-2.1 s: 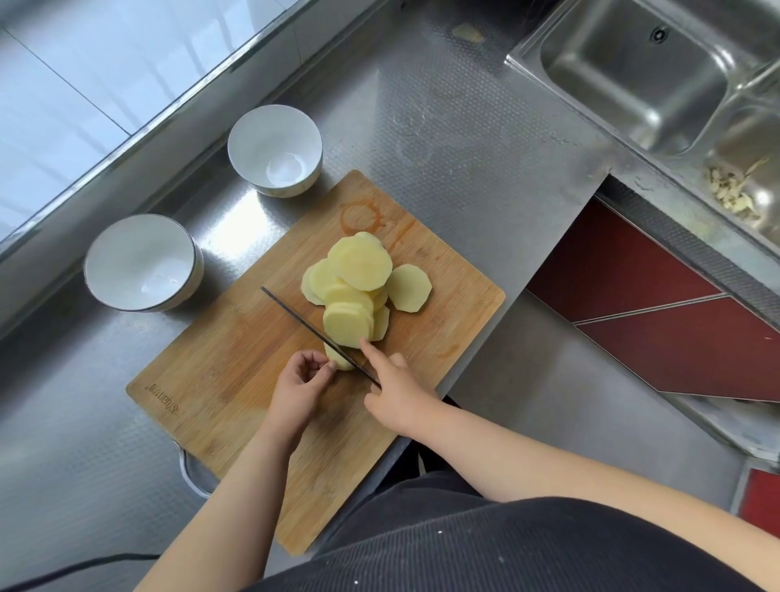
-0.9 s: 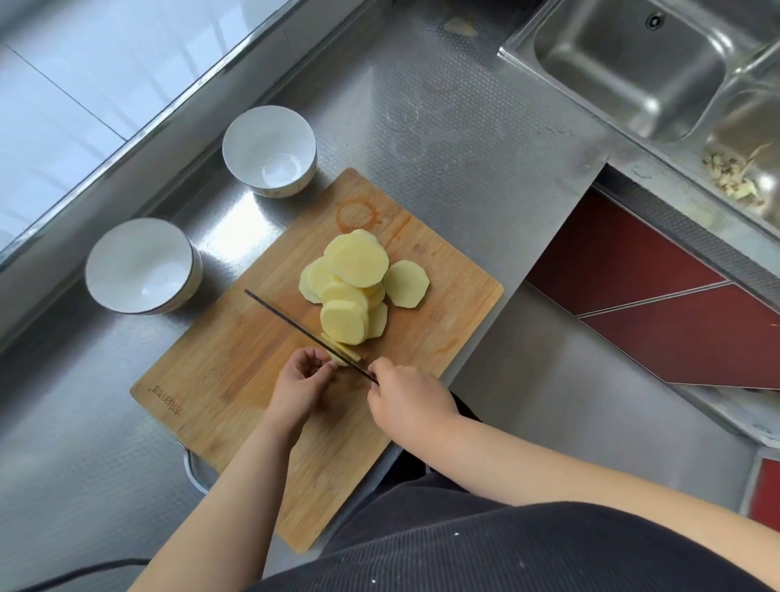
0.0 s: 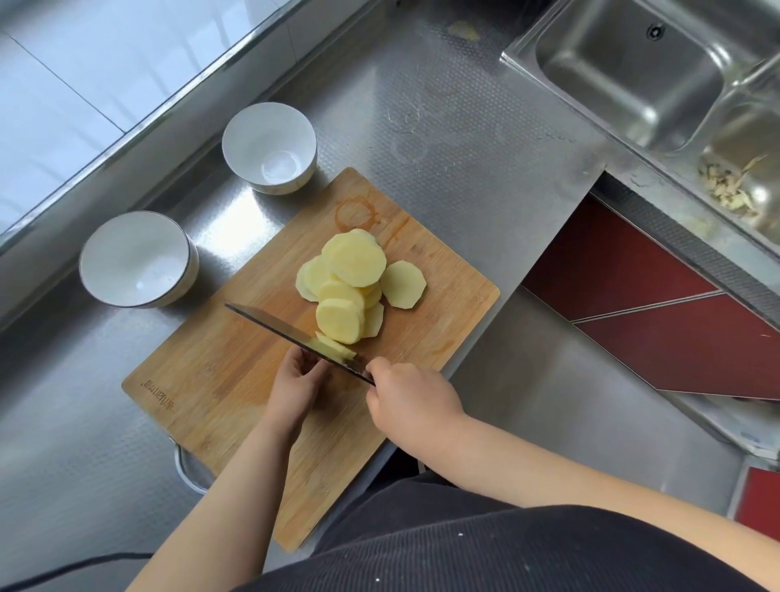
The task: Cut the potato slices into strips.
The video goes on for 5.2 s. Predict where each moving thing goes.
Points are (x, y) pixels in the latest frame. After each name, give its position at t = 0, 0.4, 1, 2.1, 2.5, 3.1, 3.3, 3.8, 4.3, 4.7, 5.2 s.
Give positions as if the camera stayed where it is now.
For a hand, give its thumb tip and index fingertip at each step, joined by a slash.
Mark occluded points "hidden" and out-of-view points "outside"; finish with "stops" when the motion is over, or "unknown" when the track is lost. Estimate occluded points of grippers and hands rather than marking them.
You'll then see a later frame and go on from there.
cleaver with wooden handle: (305, 341) (310, 342) (312, 338) (305, 335) (301, 331) (307, 335) (313, 327) (339, 294) (373, 285) (345, 305) (335, 317)
small stack of potato slices: (334, 349) (333, 348) (334, 346) (333, 345) (335, 343) (333, 342) (336, 345) (338, 342) (337, 344) (307, 382) (306, 377)
left hand: (333, 356)/(326, 346) (330, 356)/(327, 349) (331, 354)/(327, 353) (330, 354)/(325, 350) (331, 353)/(325, 350) (332, 353)/(326, 350) (333, 352)/(328, 350) (341, 348)/(314, 327) (354, 350)/(322, 339) (319, 389)/(296, 385) (304, 393)/(288, 364)
right hand: (368, 375)/(371, 367) (373, 372)/(376, 363) (376, 366)/(380, 360) (369, 361)/(369, 354) (362, 356)/(364, 350) (359, 365)/(345, 341) (365, 361)/(348, 337) (389, 352)/(372, 328) (411, 351)/(393, 326) (395, 364)/(380, 356) (386, 366)/(369, 343)

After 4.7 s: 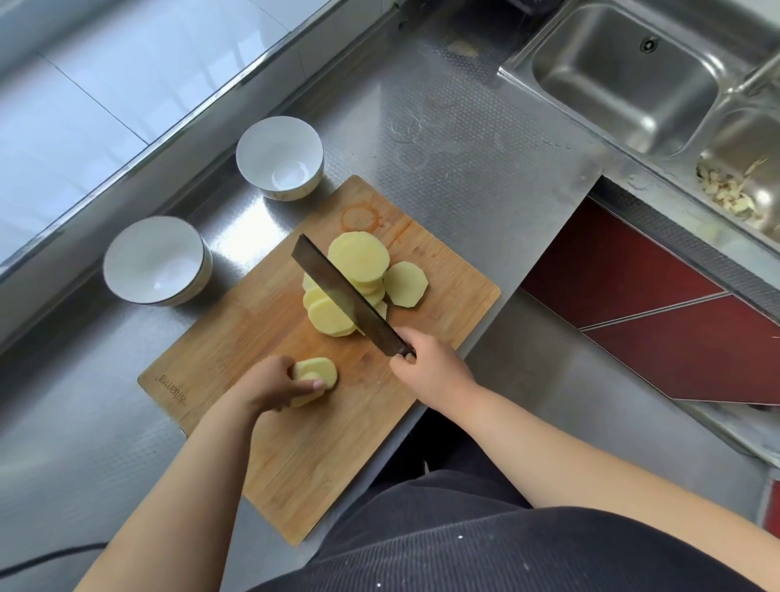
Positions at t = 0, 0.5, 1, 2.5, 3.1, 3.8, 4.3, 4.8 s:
cleaver with wooden handle: (349, 299) (339, 311) (340, 318) (346, 313) (352, 313) (339, 324) stops
small stack of potato slices: (313, 377) (312, 372) (322, 370) (350, 358) (362, 345) (349, 353) stops
left hand: (324, 383)/(302, 380) (310, 388)/(295, 359) (319, 374)/(326, 343) (334, 372)/(348, 344) (328, 368)/(351, 337) (326, 360)/(336, 353) (320, 379)/(338, 359) (318, 376)/(337, 357)
right hand: (397, 355)/(382, 348) (388, 358)/(373, 337) (390, 361)/(373, 338) (396, 337)/(383, 324) (405, 334)/(391, 326) (389, 354)/(377, 338) (394, 361)/(380, 344) (392, 361)/(383, 347)

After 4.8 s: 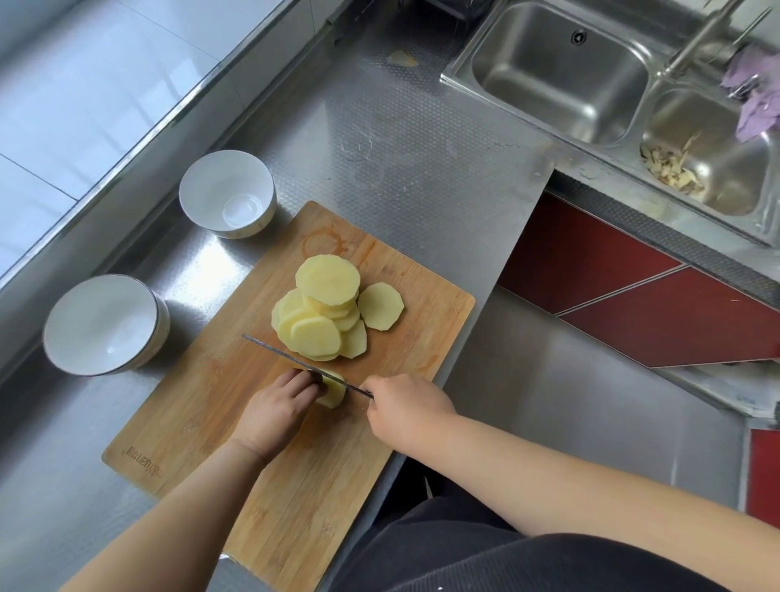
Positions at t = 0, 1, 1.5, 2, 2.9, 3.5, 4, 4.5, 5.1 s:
cleaver with wooden handle: (312, 367) (311, 368) (311, 372) (317, 369) (315, 377) (313, 371) (306, 379) (308, 384) (306, 387)
left hand: (300, 418)/(318, 395) (307, 404)/(313, 392) (305, 403)/(316, 391) (307, 405)/(312, 391) (309, 399)/(313, 391) (307, 408)/(309, 392) (299, 413)/(304, 392) (308, 399)/(300, 397) (302, 285)/(310, 284)
right hand: (375, 395)/(364, 380) (378, 397)/(378, 399) (379, 404)/(379, 403) (373, 395)/(380, 404) (380, 410)/(382, 413) (370, 400)/(376, 406) (372, 411)/(376, 415) stops

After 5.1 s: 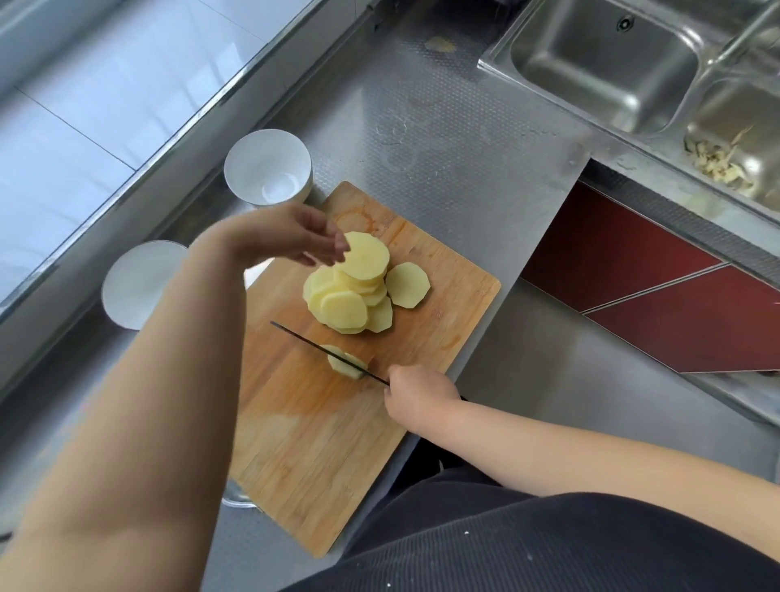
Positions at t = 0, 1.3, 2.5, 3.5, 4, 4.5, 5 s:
cleaver with wooden handle: (334, 355) (337, 374) (335, 384) (332, 404) (347, 423) (348, 430) (333, 429)
left hand: (337, 254)/(345, 254) (326, 367)/(346, 365) (351, 368)/(367, 363) (358, 374)/(371, 345) (355, 388)/(385, 339) (343, 387)/(372, 368) (344, 375)/(365, 360)
right hand: (393, 383)/(398, 384) (397, 378)/(397, 376) (399, 382)/(402, 377) (406, 416)/(408, 404) (407, 412)/(403, 397) (409, 419)/(403, 407) (390, 416)/(382, 402)

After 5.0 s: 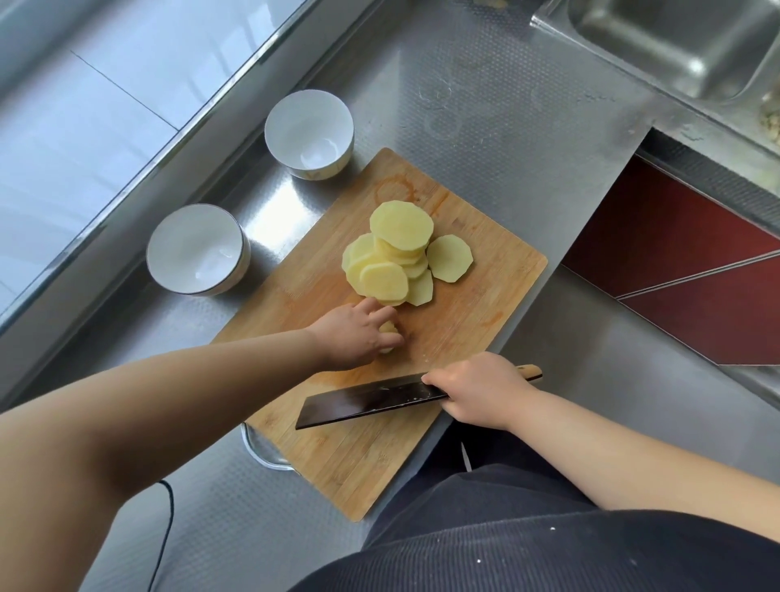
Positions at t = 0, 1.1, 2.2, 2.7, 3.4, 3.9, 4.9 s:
cleaver with wooden handle: (374, 399) (338, 297) (340, 274) (346, 286) (335, 300) (337, 297) (365, 278)
small stack of potato slices: (385, 337) (313, 327) (314, 332) (311, 327) (313, 326) (317, 322) (358, 304)
left hand: (384, 346)/(405, 333) (306, 353)/(313, 303) (330, 287)/(324, 282) (310, 304)/(313, 296) (311, 320)/(310, 309) (335, 350)/(299, 296) (356, 320)/(337, 291)
right hand: (432, 390)/(422, 375) (379, 321)/(381, 317) (365, 316)/(366, 321) (376, 322)/(378, 328) (375, 328)/(378, 331) (381, 328)/(384, 331) (407, 308)/(412, 311)

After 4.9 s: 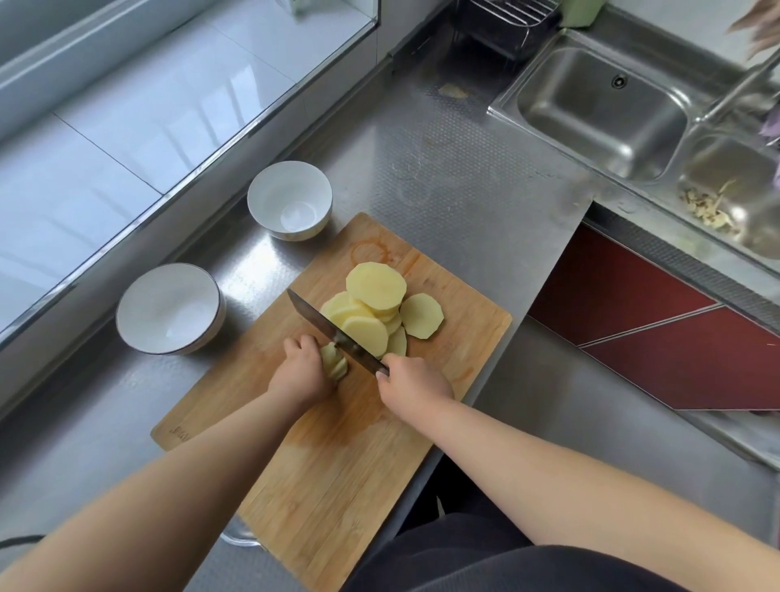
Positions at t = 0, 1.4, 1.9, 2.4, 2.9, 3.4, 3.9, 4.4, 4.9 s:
cleaver with wooden handle: (340, 337) (329, 348) (342, 346) (327, 353) (338, 346) (323, 354) (340, 347) (318, 354) (338, 351)
left hand: (331, 378)/(311, 348) (320, 380)/(320, 362) (319, 383)/(319, 367) (317, 386)/(320, 365) (319, 390)/(319, 371) (316, 389)/(321, 368) (316, 392)/(320, 375) stops
right hand: (381, 366)/(386, 368) (381, 385)/(382, 382) (383, 377)/(390, 383) (379, 388)/(384, 389) (379, 380)/(384, 383) (373, 392)/(376, 393) (375, 382)/(382, 391) (365, 393)/(370, 396) (373, 386)/(382, 394)

